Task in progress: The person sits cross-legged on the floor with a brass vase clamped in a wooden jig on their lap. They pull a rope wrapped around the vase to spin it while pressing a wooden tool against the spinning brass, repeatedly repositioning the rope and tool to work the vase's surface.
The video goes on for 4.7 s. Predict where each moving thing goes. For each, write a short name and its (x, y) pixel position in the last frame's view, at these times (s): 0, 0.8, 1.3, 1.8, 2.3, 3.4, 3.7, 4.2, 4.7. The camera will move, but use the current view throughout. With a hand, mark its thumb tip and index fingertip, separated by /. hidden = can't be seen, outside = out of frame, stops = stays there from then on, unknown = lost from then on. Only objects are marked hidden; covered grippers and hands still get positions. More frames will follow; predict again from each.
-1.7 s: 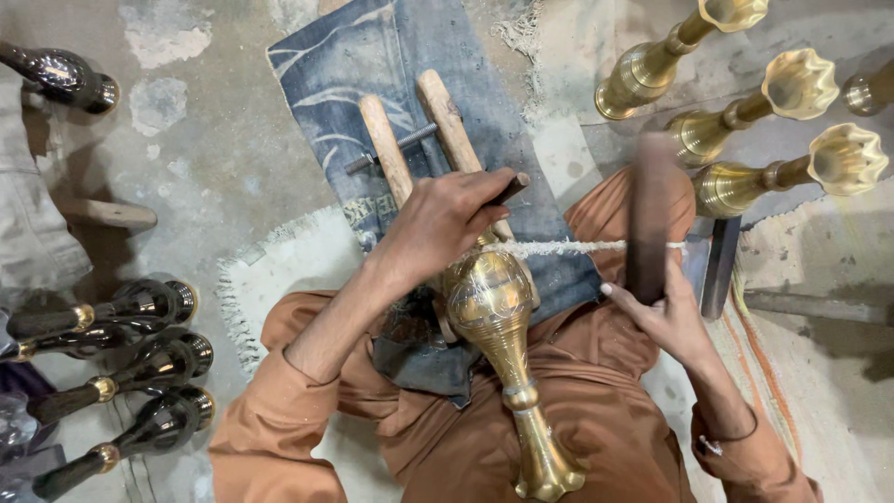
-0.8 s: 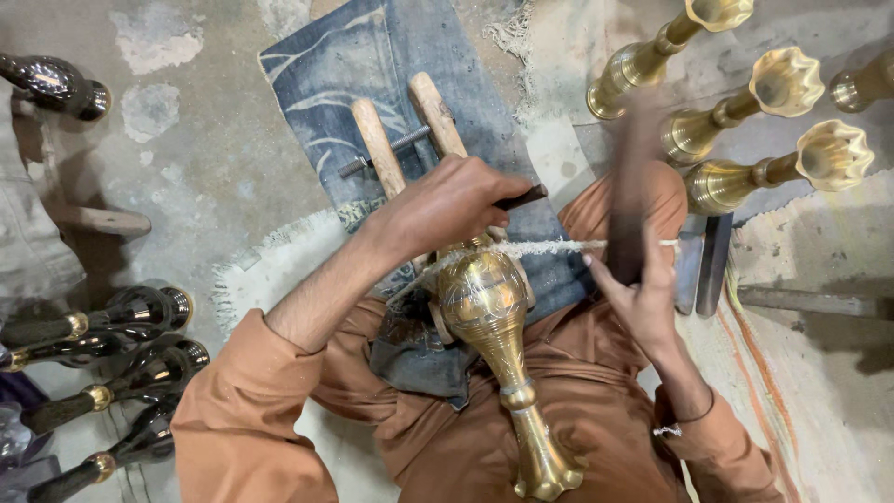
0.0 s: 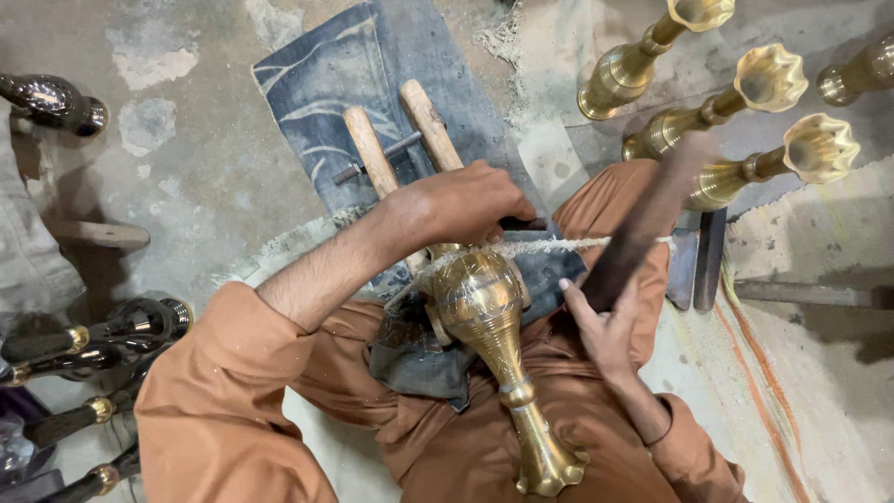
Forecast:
dark wooden mallet stick: (640, 231) (661, 194) (579, 214) (645, 170) (537, 186) (594, 183) (695, 148) (690, 148) (605, 169)
small steel engraving chisel: (517, 224) (506, 214) (501, 199) (498, 202) (467, 206) (498, 198) (505, 200) (505, 205) (499, 198)
left hand: (494, 235)/(523, 225) (489, 231)/(513, 212) (494, 219)/(514, 184) (489, 224)/(507, 202) (480, 221)/(485, 196) (490, 224)/(506, 182) (492, 220)/(518, 184) (490, 218)/(519, 190) (486, 219)/(507, 177)
right hand: (565, 277)/(601, 246) (584, 260)/(639, 215) (579, 266)/(609, 213) (610, 232)/(652, 196) (601, 209)/(619, 139) (604, 245)/(633, 186) (621, 225)/(681, 178) (615, 226)/(675, 168) (641, 215)/(673, 149)

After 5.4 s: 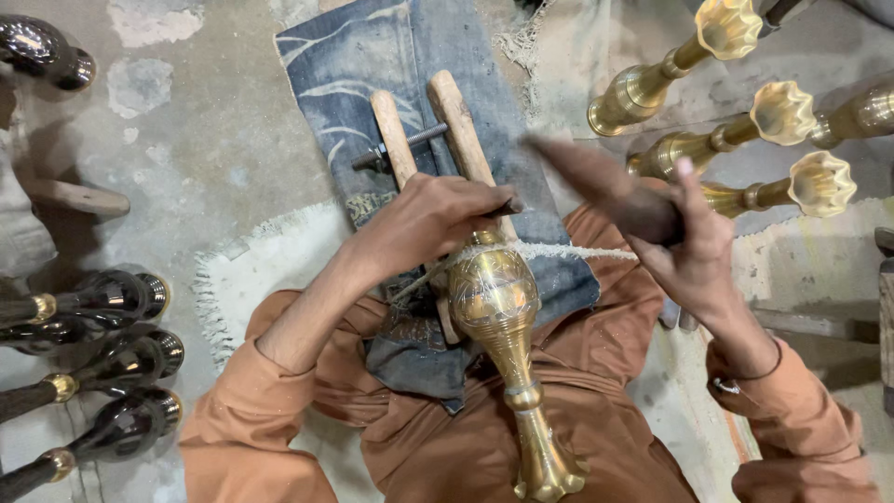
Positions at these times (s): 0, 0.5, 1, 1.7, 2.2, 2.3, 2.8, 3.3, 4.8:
dark wooden mallet stick: (608, 190) (553, 120) (415, 171) (462, 173) (614, 110) (582, 201) (687, 206) (531, 326) (601, 242)
small steel engraving chisel: (503, 208) (457, 212) (423, 239) (428, 245) (488, 207) (494, 214) (512, 229) (368, 203) (501, 200)
left hand: (489, 224)/(513, 189) (467, 225)/(463, 199) (451, 221)/(443, 214) (459, 221)/(443, 210) (490, 223)/(491, 196) (495, 225)/(505, 201) (497, 238)/(521, 218) (407, 220)/(398, 201) (507, 217)/(510, 184)
right hand: (619, 223)/(659, 169) (611, 184)/(609, 100) (545, 148)/(449, 98) (632, 138)/(547, 76) (637, 200)/(642, 127) (638, 217)/(643, 167) (607, 262)/(646, 234) (531, 411)/(537, 342) (583, 314)/(595, 267)

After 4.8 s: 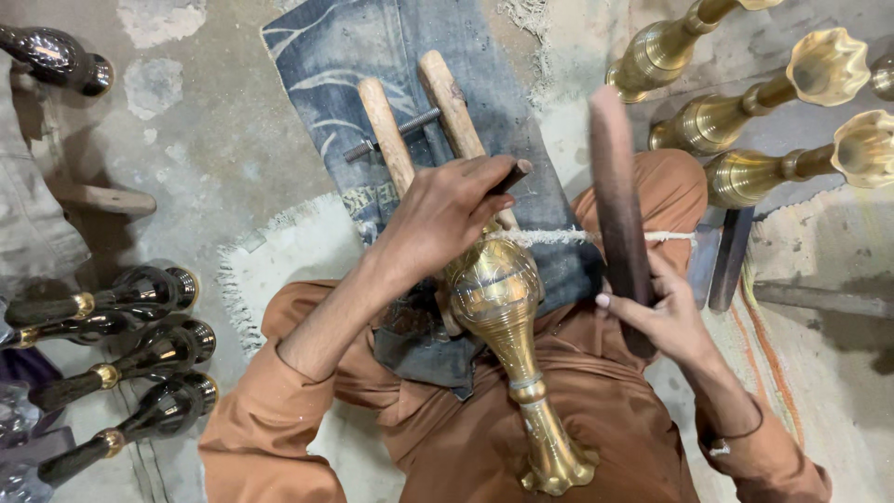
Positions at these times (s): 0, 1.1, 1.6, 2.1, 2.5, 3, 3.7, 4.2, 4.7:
dark wooden mallet stick: (620, 221) (623, 223) (682, 216) (681, 207) (705, 175) (616, 193) (668, 130) (606, 81) (620, 156)
small steel engraving chisel: (506, 183) (537, 200) (540, 208) (534, 204) (523, 199) (520, 186) (510, 182) (488, 180) (486, 173)
left hand: (513, 201)/(514, 167) (516, 212)/(548, 191) (512, 216)/(546, 204) (510, 218)/(544, 205) (506, 214)/(535, 197) (505, 201)/(539, 162) (502, 204)/(517, 169) (493, 202)/(491, 165) (498, 198)/(497, 146)
right hand: (601, 297)/(615, 247) (594, 279)/(652, 237) (581, 274)/(640, 230) (591, 268)/(646, 232) (612, 245)/(694, 189) (622, 250)/(668, 194) (631, 208)/(709, 130) (630, 176)/(643, 91) (655, 209)/(688, 135)

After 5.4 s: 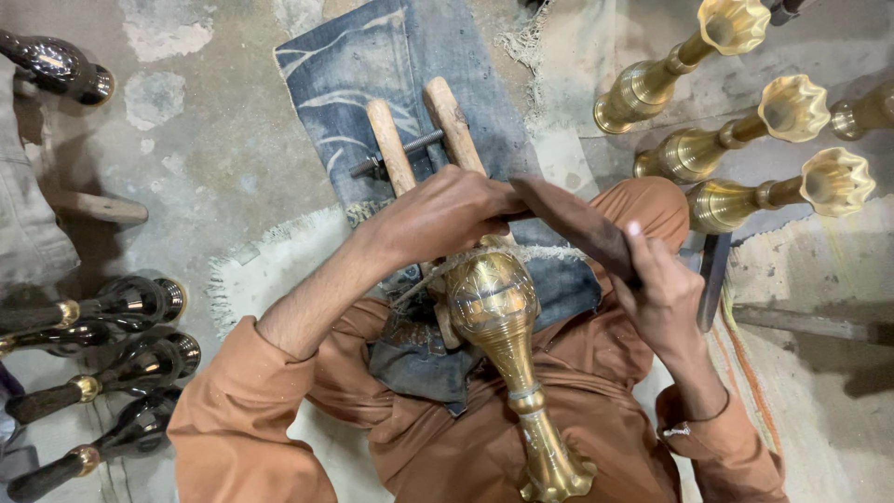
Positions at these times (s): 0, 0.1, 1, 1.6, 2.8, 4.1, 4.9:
dark wooden mallet stick: (580, 231) (661, 211) (629, 208) (537, 205) (381, 150) (547, 193) (640, 231)
small steel engraving chisel: (513, 215) (518, 213) (506, 219) hidden (423, 244) hidden (439, 187)
left hand: (498, 227)/(535, 209) (502, 224)/(535, 208) (496, 232)/(525, 201) (478, 233)/(483, 202) (452, 225)/(445, 220) (481, 223)/(479, 198) (466, 204)/(468, 170)
right hand: (610, 266)/(677, 221) (610, 257)/(678, 216) (616, 246)/(677, 211) (608, 217)/(604, 159) (566, 148)/(471, 112) (637, 191)/(612, 130) (584, 302)/(611, 276)

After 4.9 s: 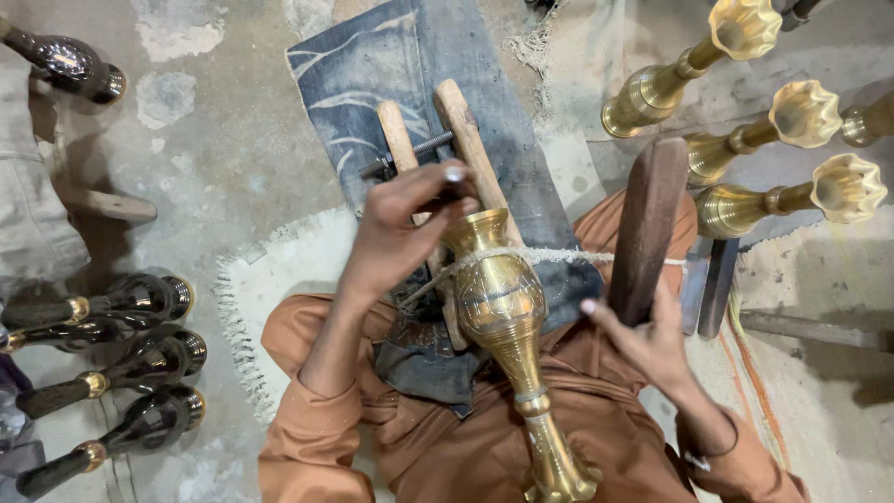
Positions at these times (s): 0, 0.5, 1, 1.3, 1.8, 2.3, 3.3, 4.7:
dark wooden mallet stick: (647, 235) (549, 310) (557, 314) (593, 279) (600, 217) (740, 147) (594, 263) (599, 220)
small steel engraving chisel: (447, 189) (360, 213) (389, 203) (478, 196) (521, 206) (522, 207) (542, 230) (534, 221)
left hand: (474, 206)/(477, 172) (400, 227)/(392, 212) (422, 224)/(417, 200) (498, 219)/(491, 200) (513, 224)/(524, 196) (516, 227)/(524, 198) (513, 236)/(544, 225) (500, 220)/(533, 211)
right hand: (590, 306)/(617, 279) (535, 411)/(540, 335) (539, 394)/(522, 347) (576, 346)/(582, 305) (619, 287)/(640, 223) (654, 240)/(723, 194) (564, 308)/(618, 260) (598, 278)/(645, 221)

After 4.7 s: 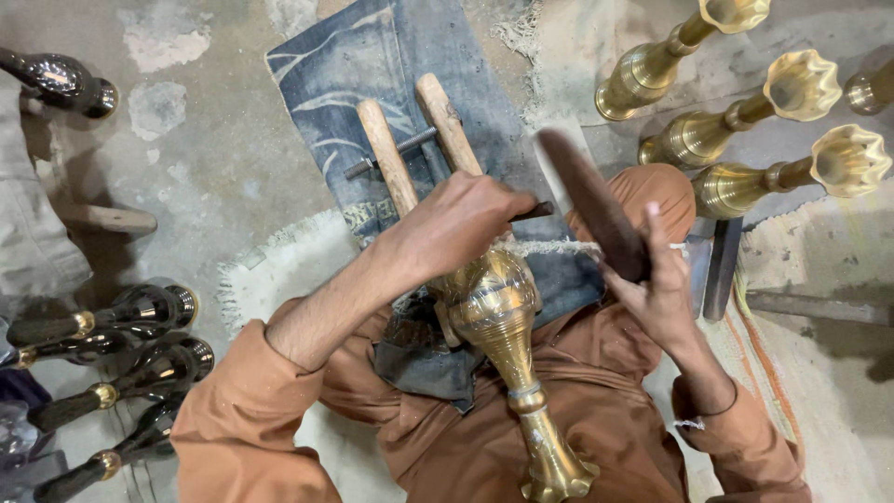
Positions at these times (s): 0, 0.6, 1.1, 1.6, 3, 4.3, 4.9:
dark wooden mallet stick: (596, 207) (611, 195) (688, 150) (693, 94) (618, 208) (689, 171) (595, 211)
small steel engraving chisel: (528, 212) (517, 196) (514, 198) (502, 199) (533, 206) (516, 207) (514, 214)
left hand: (493, 213)/(526, 202) (508, 216)/(539, 170) (506, 220)/(531, 179) (501, 222)/(504, 184) (515, 209)/(555, 186) (504, 217)/(533, 188) (503, 230)/(538, 203)
right hand: (599, 266)/(643, 206) (639, 256)/(666, 196) (634, 234)/(713, 171) (639, 211)/(680, 126) (617, 271)/(657, 211) (635, 243)/(703, 180) (644, 244)/(698, 189)

